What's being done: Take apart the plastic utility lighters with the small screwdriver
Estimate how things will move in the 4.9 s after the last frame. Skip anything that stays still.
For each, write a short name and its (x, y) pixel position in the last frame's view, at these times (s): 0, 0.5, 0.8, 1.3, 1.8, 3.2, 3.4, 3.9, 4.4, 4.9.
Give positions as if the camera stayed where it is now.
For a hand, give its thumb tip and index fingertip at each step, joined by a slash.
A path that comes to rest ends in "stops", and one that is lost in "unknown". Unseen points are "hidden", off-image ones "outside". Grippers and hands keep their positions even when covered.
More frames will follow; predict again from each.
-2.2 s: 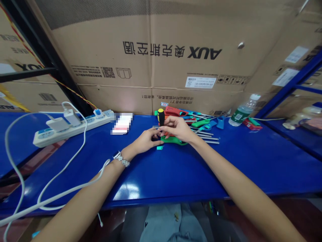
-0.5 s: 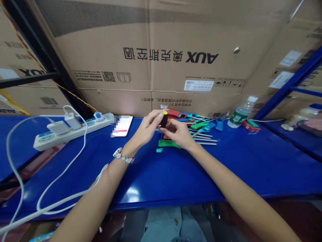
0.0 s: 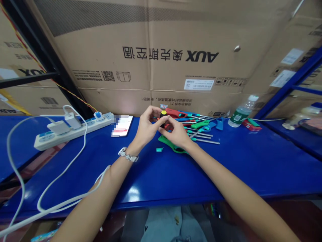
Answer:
black and yellow screwdriver: (163, 121) (162, 120) (159, 118) (161, 119) (160, 120) (159, 119) (160, 120) (164, 122) (169, 120) (174, 123)
left hand: (168, 117)/(163, 113) (165, 114)/(165, 112) (168, 115)/(159, 110) (167, 114)/(159, 115) (165, 112)/(161, 112) (166, 115)/(162, 110) (163, 114)/(165, 113) (152, 117)/(152, 122) (160, 144)/(160, 139) (159, 144)/(160, 141)
right hand: (158, 128)/(161, 125) (156, 129)/(159, 131) (154, 127)/(161, 130) (154, 126)/(159, 125) (153, 130)/(158, 127) (153, 128)/(158, 129) (152, 129)/(157, 131) (157, 128)/(156, 126) (159, 119)/(159, 120) (165, 120)/(165, 123)

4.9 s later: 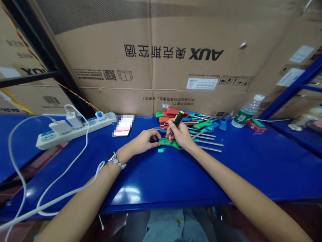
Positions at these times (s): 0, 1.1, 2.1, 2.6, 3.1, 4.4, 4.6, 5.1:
black and yellow screwdriver: (176, 123) (167, 122) (165, 120) (162, 122) (166, 121) (164, 122) stops
left hand: (161, 144)/(161, 141) (164, 147)/(165, 141) (164, 143)/(166, 137) (165, 134)/(161, 137) (166, 134)/(167, 135) (164, 145)/(163, 142) stops
right hand: (167, 120)/(167, 123) (157, 123)/(159, 124) (160, 127)/(162, 127) (159, 131)/(160, 127) (161, 126)/(159, 123) (159, 131)/(164, 134) stops

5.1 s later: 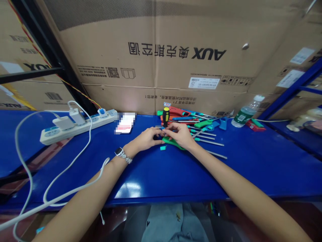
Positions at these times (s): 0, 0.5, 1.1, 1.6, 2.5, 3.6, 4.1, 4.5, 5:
black and yellow screwdriver: (166, 120) (165, 120) (168, 119) (175, 117) (174, 117) (178, 114) (194, 122) (216, 120) (177, 140)
green utility lighter body: (174, 143) (174, 142) (174, 142) (172, 143) (172, 142) (175, 144) (179, 143) (176, 136) (166, 118)
left hand: (165, 143)/(166, 139) (165, 143)/(165, 139) (165, 143)/(165, 138) (165, 139)/(165, 139) (165, 133)/(164, 134) (167, 140)/(170, 139) (174, 145)/(174, 141) (170, 137)/(172, 132) (160, 124)/(164, 118)
right hand: (162, 130)/(165, 132) (164, 129)/(165, 132) (163, 129)/(164, 131) (169, 123)/(172, 129) (168, 124)/(171, 129) (171, 120)/(174, 125) (184, 129)/(188, 136) (200, 129)/(202, 136) (181, 148)/(181, 150)

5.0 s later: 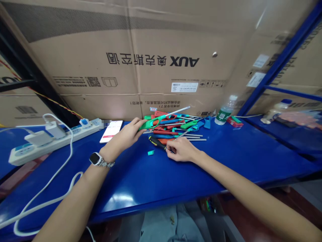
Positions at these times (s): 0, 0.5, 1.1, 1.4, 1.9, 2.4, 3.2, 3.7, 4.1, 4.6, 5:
black and yellow screwdriver: (160, 145) (154, 142) (158, 145) stops
green utility lighter body: (151, 124) (154, 126) (158, 126) (164, 134) (172, 151) (173, 152) (178, 160) (178, 161) (179, 157) (180, 159) (178, 160)
left hand: (146, 129)/(150, 123) (148, 132)/(151, 125) (155, 132)/(157, 126) (163, 135)/(158, 138) (156, 121)/(159, 127) (161, 127)/(162, 132) (148, 115)/(153, 127) (126, 108)/(130, 120) (152, 143)/(156, 144) (157, 141)/(159, 144) (159, 143)/(158, 146)
right hand: (169, 151)/(169, 152) (162, 145)/(166, 146) (161, 129)/(164, 130) (160, 116)/(159, 122) (153, 132)/(155, 137) (154, 128)/(157, 140) (153, 137)/(155, 145) (156, 135)/(160, 143) (161, 130)/(164, 137) (159, 132)/(162, 139) (159, 131)/(160, 139)

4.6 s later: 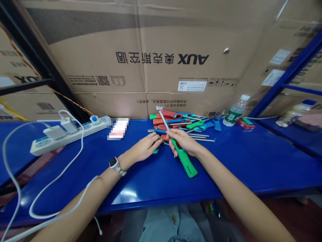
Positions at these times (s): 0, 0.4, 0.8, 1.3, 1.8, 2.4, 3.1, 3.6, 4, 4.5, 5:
green utility lighter body: (185, 159) (183, 160) (168, 150) (163, 142) (163, 141) (162, 140) (164, 132) (162, 129) (158, 129) (156, 128) (152, 129)
left hand: (162, 140)/(164, 143) (163, 142)/(163, 146) (169, 142)/(163, 136) (168, 146)/(167, 133) (168, 146)/(168, 133) (167, 144)/(169, 136) (160, 141)/(164, 132) (157, 133)/(161, 126) (154, 130)/(159, 127) (155, 129)/(159, 129) (154, 124)/(156, 129)
right hand: (164, 131)/(167, 138) (164, 131)/(165, 138) (166, 128)/(165, 126) (168, 132)/(164, 127) (168, 135)/(164, 127) (166, 135)/(165, 125) (165, 131)/(166, 124) (166, 128)/(168, 125) (167, 128)/(168, 125) (164, 128)/(165, 127) (165, 130)/(168, 132)

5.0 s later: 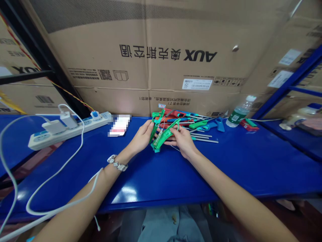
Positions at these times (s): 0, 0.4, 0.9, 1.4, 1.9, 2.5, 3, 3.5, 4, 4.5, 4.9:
green utility lighter body: (155, 126) (158, 126) (153, 126) (154, 128) (154, 127) (155, 127) (157, 128) (158, 126) (154, 125) (154, 125) (167, 125)
green lighter casing half: (165, 136) (166, 136) (183, 148) (182, 154) stops
clear lighter fuel tank: hidden hidden (154, 142) (156, 143) (160, 148) (160, 148) (160, 148) (160, 148) (160, 150) (156, 156) (156, 156)
metal lighter nozzle tube: (168, 114) (169, 114) (170, 114) (171, 114) (178, 120) (179, 123) (180, 123) (188, 123) hidden hidden hidden
left hand: (157, 122)/(159, 127) (166, 135)/(162, 127) (160, 132)/(158, 129) (161, 134)/(160, 130) (155, 128)/(156, 129) (154, 123)/(149, 134) (156, 127)/(151, 137) (159, 132)/(153, 136) (156, 130)/(152, 133) (154, 128)/(153, 131) (172, 122)/(170, 122)
right hand: (168, 128)/(171, 130) (167, 131)/(171, 130) (175, 136)/(175, 130) (162, 130)/(159, 124) (159, 133)/(159, 131) (159, 142)/(159, 139) (161, 138)/(158, 136) (173, 132)/(169, 128) (170, 131)/(168, 129) (165, 134)/(160, 130) (167, 135)/(168, 138)

